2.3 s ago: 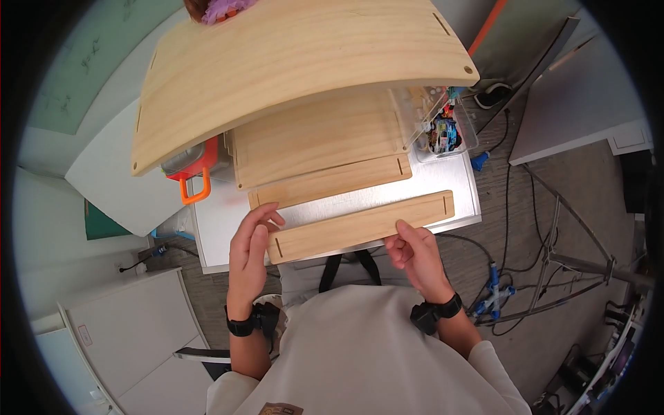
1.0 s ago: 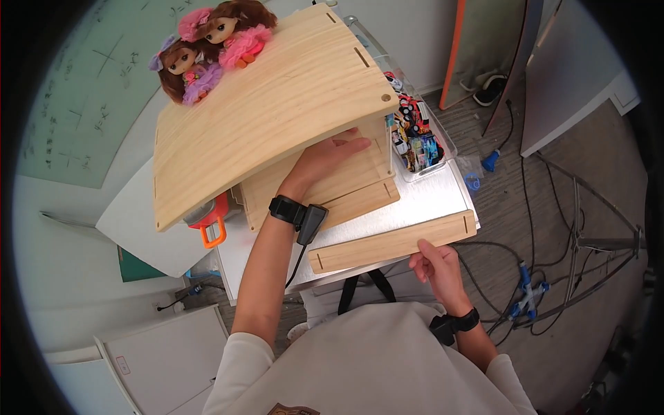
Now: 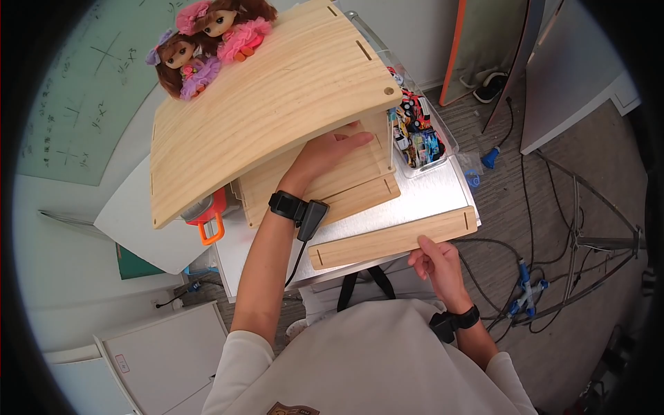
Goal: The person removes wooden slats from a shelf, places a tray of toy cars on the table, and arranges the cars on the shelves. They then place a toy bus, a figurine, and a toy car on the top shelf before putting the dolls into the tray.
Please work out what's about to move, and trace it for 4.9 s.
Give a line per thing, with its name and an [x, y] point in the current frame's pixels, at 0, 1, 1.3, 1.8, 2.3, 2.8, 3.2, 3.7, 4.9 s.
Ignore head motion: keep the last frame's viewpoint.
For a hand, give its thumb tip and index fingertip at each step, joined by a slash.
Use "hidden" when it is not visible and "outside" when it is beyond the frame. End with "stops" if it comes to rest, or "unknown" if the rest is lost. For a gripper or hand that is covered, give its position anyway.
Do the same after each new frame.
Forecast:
narrow wooden slat with end slots: [395, 238] [395, 239] [394, 239] [388, 239] [320, 227] [303, 205] [288, 176] [292, 166] hidden
left hand: [369, 137]/[344, 113] [348, 176]/[337, 144] [252, 225]/[250, 221] [239, 234]/[244, 235] [255, 265]/[271, 267] [246, 256]/[261, 258] [249, 258]/[263, 261] unknown
right hand: [422, 238]/[412, 261] [422, 238]/[411, 260] [423, 233]/[414, 261] [423, 233]/[413, 260] [351, 219]/[344, 249] [336, 195]/[328, 227] [318, 163]/[313, 192] [321, 148]/[310, 165] [328, 141]/[311, 157]

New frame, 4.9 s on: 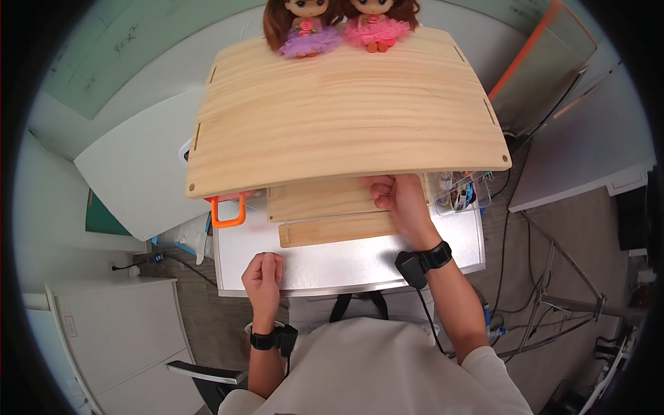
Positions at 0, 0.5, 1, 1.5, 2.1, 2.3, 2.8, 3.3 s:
left hand: [269, 254]/[281, 260] [269, 252]/[281, 261] [272, 252]/[284, 261] [283, 252]/[288, 261] [290, 244]/[287, 255] stops
right hand: [391, 161]/[367, 170] [388, 157]/[365, 171] [386, 155]/[359, 173] [401, 243]/[398, 241] [400, 232]/[400, 232] stops

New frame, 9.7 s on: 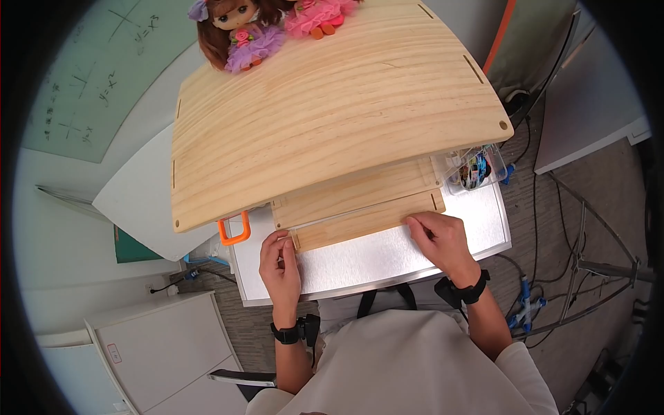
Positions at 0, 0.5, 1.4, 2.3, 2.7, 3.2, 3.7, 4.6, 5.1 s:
narrow wooden slat with end slots: [367, 220] [367, 220] [367, 220] [372, 229] [375, 244] [370, 239] [367, 242] [379, 255] [380, 255]
left hand: [287, 242]/[293, 242] [287, 241]/[293, 241] [286, 242]/[291, 238] [302, 265]/[288, 243] [291, 268]/[284, 249] [285, 257]/[288, 253] [300, 264]/[285, 237] [304, 265]/[299, 247] [304, 260]/[302, 237]
right hand: [410, 222]/[412, 220] [410, 222]/[412, 220] [410, 223]/[412, 221] [448, 237]/[452, 213] [448, 240]/[454, 219] [444, 230]/[447, 212] [443, 231]/[445, 213] [429, 249]/[433, 232] [431, 246]/[435, 234]

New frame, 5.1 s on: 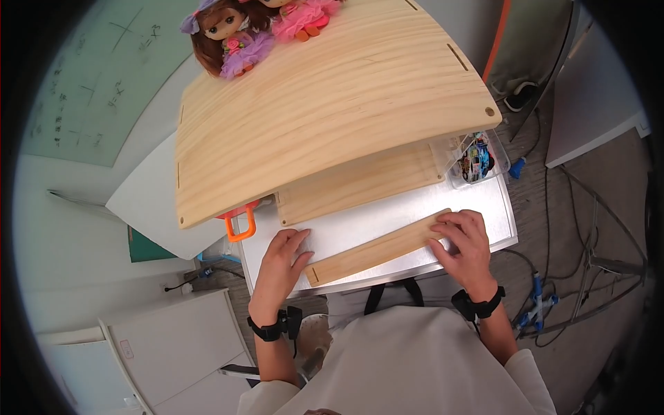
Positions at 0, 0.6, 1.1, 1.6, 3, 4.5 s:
left hand: [308, 256]/[305, 233] [302, 264]/[294, 248] [296, 264]/[294, 246] [306, 271]/[305, 266] [306, 271]/[307, 257] [279, 267]/[286, 257]
right hand: [433, 242]/[437, 229] [436, 240]/[438, 229] [436, 239]/[438, 229] [436, 239]/[439, 230] [436, 239]/[438, 227] [423, 253]/[428, 223]

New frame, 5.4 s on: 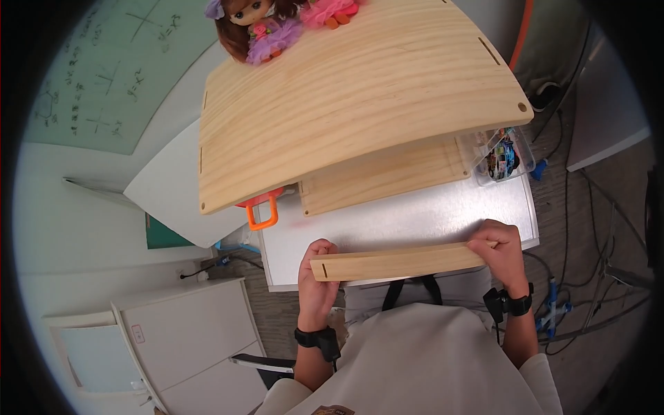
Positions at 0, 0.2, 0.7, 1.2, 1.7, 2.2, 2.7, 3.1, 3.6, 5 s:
narrow wooden slat with end slots: [405, 262] [404, 262] [402, 259] [402, 257] [404, 253] [396, 230] [392, 223] [380, 191] [380, 179] [366, 174]
left hand: [320, 250]/[327, 243] [322, 256]/[326, 252] [302, 261]/[328, 237] [318, 253]/[325, 226] [321, 245]/[339, 235] [299, 244]/[320, 235] [299, 244]/[319, 230] [287, 245]/[304, 214] [307, 231]/[309, 204] [325, 235]/[313, 217]
right hand: [467, 244]/[470, 241] [467, 244]/[471, 242] [464, 242]/[468, 240] [464, 237]/[467, 237] [471, 224]/[466, 227] [456, 235]/[447, 225] [399, 230]/[387, 248] [389, 195]/[376, 215] [391, 181]/[376, 199] [402, 210]/[394, 207]

